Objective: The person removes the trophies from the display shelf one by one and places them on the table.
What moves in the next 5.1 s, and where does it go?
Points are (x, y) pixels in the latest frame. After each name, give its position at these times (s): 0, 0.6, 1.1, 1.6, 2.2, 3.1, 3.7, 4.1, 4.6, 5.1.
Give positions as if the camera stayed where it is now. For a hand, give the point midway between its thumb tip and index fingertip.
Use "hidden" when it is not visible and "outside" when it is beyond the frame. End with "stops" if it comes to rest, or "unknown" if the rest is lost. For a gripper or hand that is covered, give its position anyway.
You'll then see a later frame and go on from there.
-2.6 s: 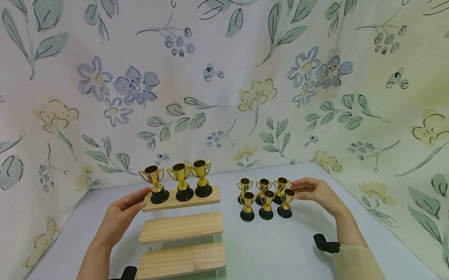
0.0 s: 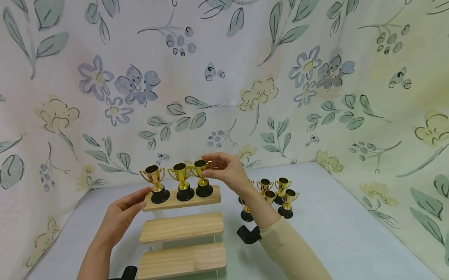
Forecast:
small gold trophy: (203, 178) (203, 178) (206, 178) (217, 176) (235, 175) (247, 195) (250, 208) (251, 213) (252, 219) (252, 224)
right hand: (201, 166) (200, 167) (203, 167) (216, 165) (237, 164) (249, 187) (252, 198) (253, 205) (251, 211) (251, 216)

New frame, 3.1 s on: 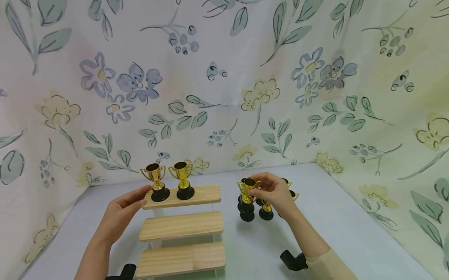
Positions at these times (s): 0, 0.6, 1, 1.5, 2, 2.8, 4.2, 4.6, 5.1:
small gold trophy: (248, 195) (251, 207) (253, 212) (254, 219) (256, 224) (259, 226) stops
right hand: (249, 187) (253, 199) (253, 205) (251, 211) (251, 216) (254, 218) (253, 203) (245, 194) (221, 180)

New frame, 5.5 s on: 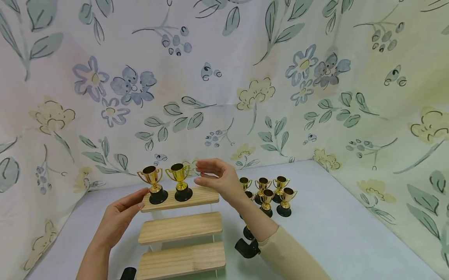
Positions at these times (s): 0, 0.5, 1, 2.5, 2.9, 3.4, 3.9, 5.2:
small gold trophy: (180, 182) (180, 182) (181, 181) (201, 184) (223, 186) (247, 187) (271, 194) (277, 214)
right hand: (195, 172) (182, 169) (178, 169) (201, 172) (224, 174) (253, 175) (276, 183) (281, 204)

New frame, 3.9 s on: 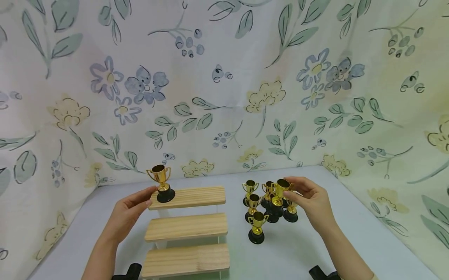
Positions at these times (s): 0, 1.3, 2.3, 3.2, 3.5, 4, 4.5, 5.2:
small gold trophy: (279, 198) (284, 219) (280, 226) stops
right hand: (285, 187) (288, 208) (284, 215) (284, 218) (284, 217) (285, 213) (288, 201) (251, 193)

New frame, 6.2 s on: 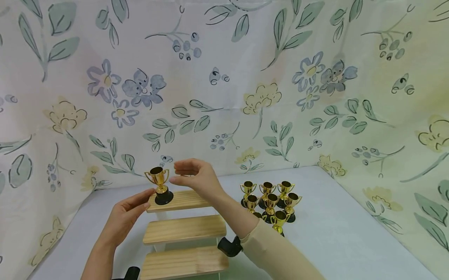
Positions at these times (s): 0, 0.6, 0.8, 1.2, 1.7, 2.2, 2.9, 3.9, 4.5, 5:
small rose-gold trophy: (160, 185) (160, 185) (161, 185) (160, 185) (162, 185) (171, 183) (203, 181) (251, 187) (282, 192) (300, 195)
right hand: (171, 173) (157, 173) (156, 173) (155, 174) (157, 173) (166, 170) (202, 169) (254, 175) (288, 180) (305, 186)

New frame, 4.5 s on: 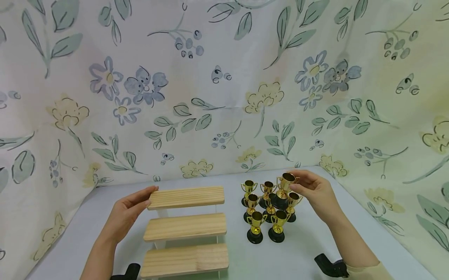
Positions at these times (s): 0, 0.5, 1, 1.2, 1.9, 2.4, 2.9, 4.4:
small rose-gold trophy: (283, 191) (301, 195) (305, 205) (303, 211) (299, 220) (299, 223) stops
right hand: (289, 180) (306, 186) (310, 196) (308, 201) (304, 210) (303, 213) stops

